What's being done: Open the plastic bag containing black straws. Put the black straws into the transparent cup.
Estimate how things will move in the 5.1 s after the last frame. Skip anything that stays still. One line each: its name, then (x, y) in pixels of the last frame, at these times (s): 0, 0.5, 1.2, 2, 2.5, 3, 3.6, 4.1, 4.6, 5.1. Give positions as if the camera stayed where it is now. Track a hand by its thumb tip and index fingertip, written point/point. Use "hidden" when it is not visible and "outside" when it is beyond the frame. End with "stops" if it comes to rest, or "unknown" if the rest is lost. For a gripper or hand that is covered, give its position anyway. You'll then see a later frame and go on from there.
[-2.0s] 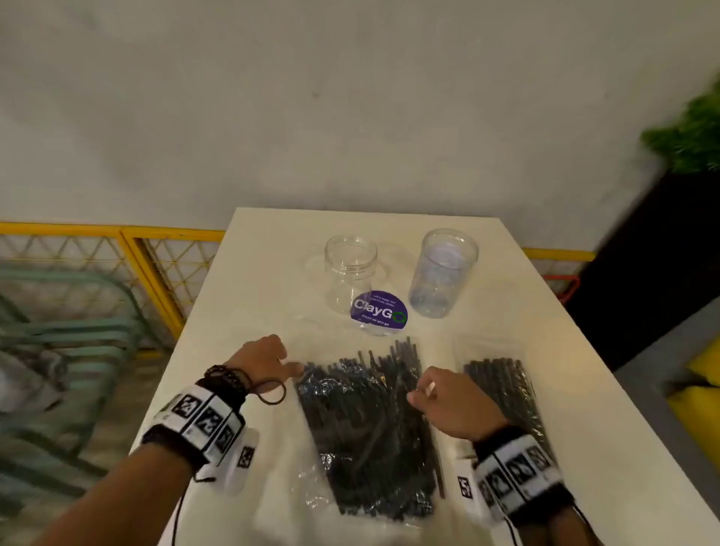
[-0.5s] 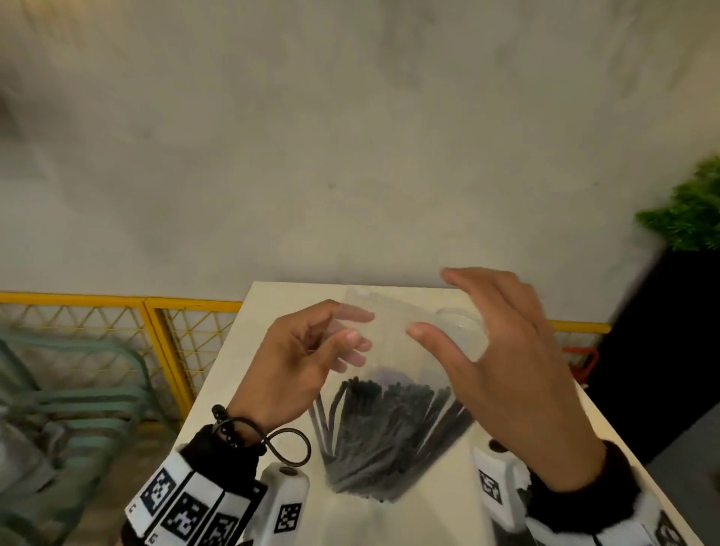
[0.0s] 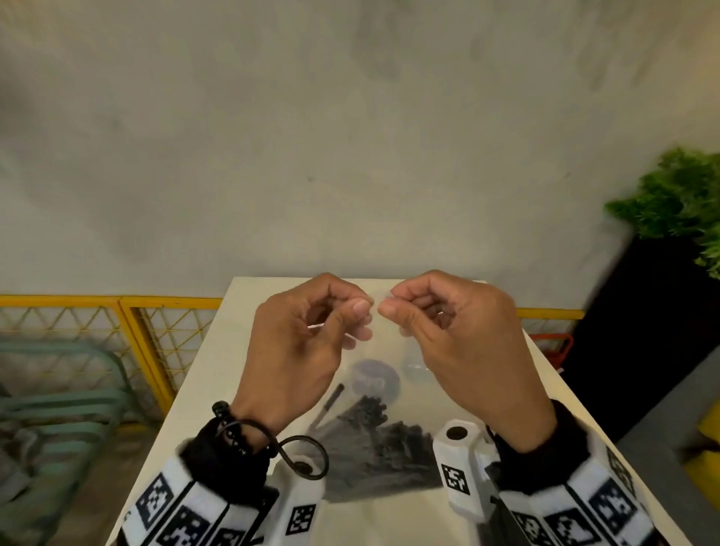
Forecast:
wide clear plastic bag: (377, 400) (355, 372) (351, 371) (374, 376) (382, 370) (400, 344) (401, 360) (391, 396) (389, 415) (384, 451)
bunch of thin black straws: (371, 450) (348, 429) (370, 438) (368, 438) (358, 420) (378, 406) (397, 383) (381, 414) (366, 414) (362, 451)
left hand: (362, 298)/(366, 310) (316, 260)/(320, 271) (408, 334)/(371, 370) (318, 310)/(308, 337) (331, 277)/(323, 309) (328, 251)/(335, 293) (409, 455)/(373, 356) unknown
right hand: (381, 304)/(387, 302) (448, 404)/(456, 403) (380, 380)/(410, 404) (453, 341)/(468, 362) outside/(428, 368) (370, 452)/(380, 399) (367, 370)/(367, 349) (449, 337)/(449, 356) (435, 395)/(408, 398) (390, 446)/(372, 373)

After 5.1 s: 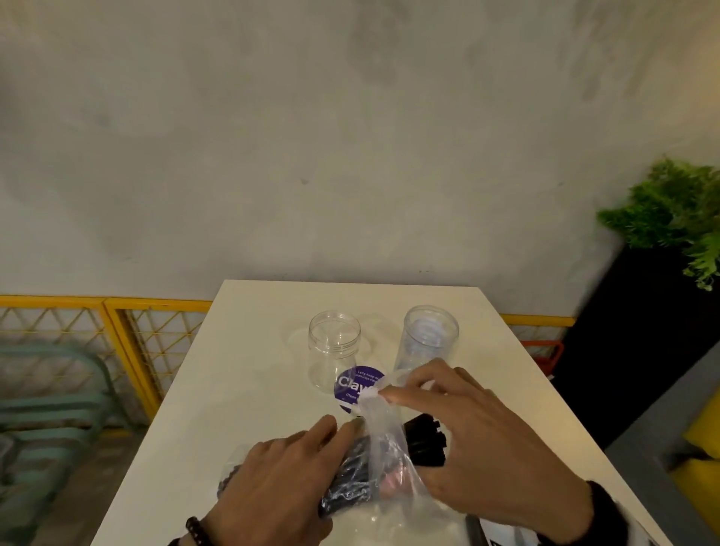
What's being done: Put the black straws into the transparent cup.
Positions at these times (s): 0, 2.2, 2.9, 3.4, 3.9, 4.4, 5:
wide clear plastic bag: (377, 467) (439, 430) (479, 395) (404, 328) (370, 307) (344, 322) (300, 314)
bunch of thin black straws: (354, 467) (427, 406) (455, 385) (412, 336) (386, 319) (358, 342) (327, 354)
short transparent jar cup: (333, 350) (333, 350) (333, 350) (333, 350) (335, 340) (340, 369) (331, 378)
left hand: (345, 486)/(375, 403) (421, 470)/(415, 388) (464, 467)/(471, 447) (325, 363)/(303, 336) (351, 363)/(329, 314) (344, 391)/(333, 325) (347, 382)/(321, 329)
right hand: (384, 463)/(365, 386) (396, 423)/(383, 390) (421, 404)/(418, 384) (407, 369)/(407, 342) (409, 337)/(398, 317) (385, 329)/(365, 317) (322, 342)/(287, 294)

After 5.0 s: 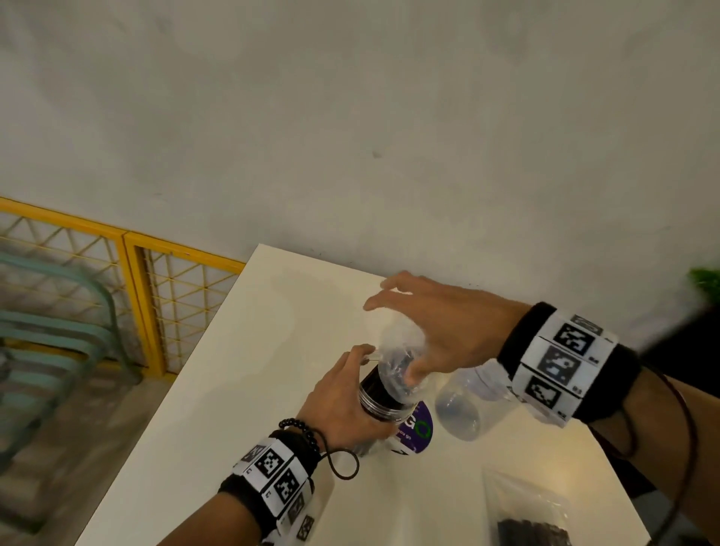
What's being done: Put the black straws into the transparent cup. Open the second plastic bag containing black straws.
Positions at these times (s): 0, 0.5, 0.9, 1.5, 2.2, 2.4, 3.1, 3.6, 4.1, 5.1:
wide clear plastic bag: (405, 360) (419, 327) (458, 301) (490, 436) (384, 531) stops
bunch of thin black straws: (388, 385) (389, 380) (398, 374) (401, 366) (449, 386) stops
long clear plastic bag: (529, 518) (529, 518) (529, 518) (529, 518) (529, 518) (529, 518) outside (536, 541) outside outside
bunch of thick black straws: (532, 534) (532, 534) (532, 534) (532, 534) (532, 534) (532, 534) outside outside outside outside
short transparent jar cup: (380, 408) (380, 405) (381, 400) (383, 390) (411, 410) stops
left hand: (406, 426)/(379, 346) (402, 423)/(376, 345) (401, 417)/(374, 340) (399, 416)/(361, 324) (366, 505)/(370, 472) (395, 493)/(390, 450) outside/(442, 534) outside/(672, 511) outside (613, 510)/(598, 516)
right hand: (398, 381)/(360, 304) (429, 292)/(422, 292) (478, 245)/(462, 245) (525, 393)/(530, 421) (524, 545)/outside outside outside outside outside outside/(717, 545)

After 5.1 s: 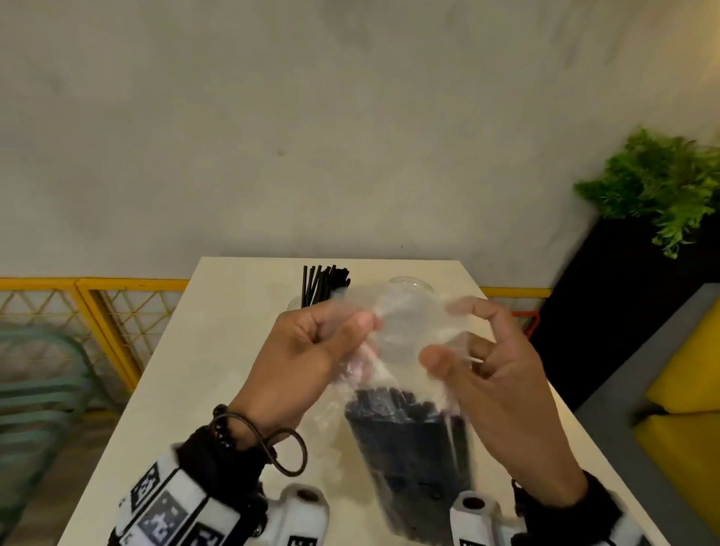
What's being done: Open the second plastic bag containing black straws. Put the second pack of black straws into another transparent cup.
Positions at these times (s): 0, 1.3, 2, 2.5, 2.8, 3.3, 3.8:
long clear plastic bag: (407, 417) (397, 430) (409, 392) (392, 347) (348, 352) (365, 354) (295, 330)
bunch of thick black straws: (413, 464) (389, 459) (407, 417) (403, 376) (381, 383) (398, 391) (316, 383)
left hand: (374, 315)/(380, 328) (415, 314)/(413, 344) (400, 308)/(386, 335) (369, 255)/(409, 269) (251, 244)/(263, 251) (268, 273)/(252, 279) (329, 323)/(307, 300)
right hand: (425, 356)/(437, 319) (445, 315)/(470, 322) (494, 352)/(422, 339) (351, 469)/(397, 319) (354, 413)/(368, 352) (369, 417)/(386, 363) (289, 406)/(321, 327)

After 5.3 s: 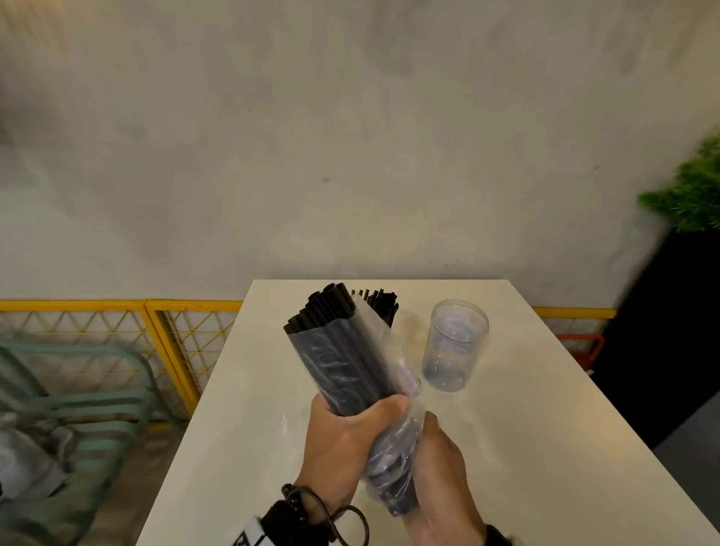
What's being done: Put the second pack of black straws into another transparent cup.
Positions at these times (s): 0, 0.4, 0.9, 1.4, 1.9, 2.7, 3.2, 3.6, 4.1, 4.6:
long clear plastic bag: (366, 388) (403, 364) (449, 384) (359, 367) (385, 394) hidden hidden hidden (544, 247) (516, 240)
bunch of thick black straws: (357, 388) (402, 369) (450, 381) (347, 358) (358, 349) hidden hidden hidden (487, 295) (469, 322)
left hand: (407, 408)/(401, 387) (423, 413)/(432, 382) (448, 454)/(421, 372) (371, 322)/(372, 316) (391, 351)/(387, 327) unknown
right hand: (399, 412)/(379, 423) (354, 380)/(371, 358) (417, 347)/(428, 338) (362, 415)/(373, 339) (410, 368)/(389, 372) unknown

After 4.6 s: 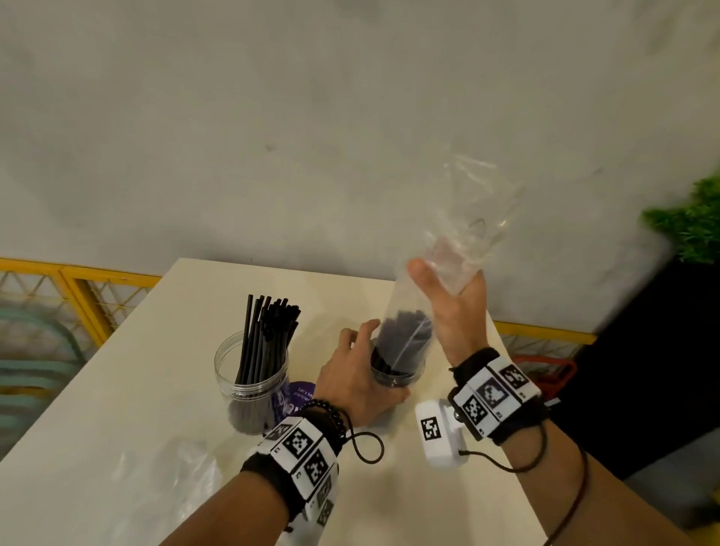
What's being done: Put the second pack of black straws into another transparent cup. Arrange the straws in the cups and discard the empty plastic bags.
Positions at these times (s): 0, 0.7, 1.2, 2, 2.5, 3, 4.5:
bunch of thin black straws: (263, 358) (263, 358) (263, 358) (263, 358) (263, 358) (263, 358) (249, 347)
long clear plastic bag: (444, 265) (588, 199) (435, 463) outside hidden hidden hidden
bunch of thick black straws: (399, 351) (386, 356) (386, 356) (386, 356) (379, 362) (390, 361) (395, 346)
left hand: (412, 395)/(379, 321) (407, 401)/(354, 312) (370, 515)/(376, 451) (305, 480)/(306, 458) (405, 403)/(350, 337) (414, 398)/(371, 330) (282, 383)/(262, 326)
right hand: (406, 260)/(429, 244) (545, 186)/(517, 210) (425, 421)/(432, 464) (416, 334)/(428, 342) (358, 325)/(372, 332) (389, 316)/(390, 323) (235, 334)/(243, 323)

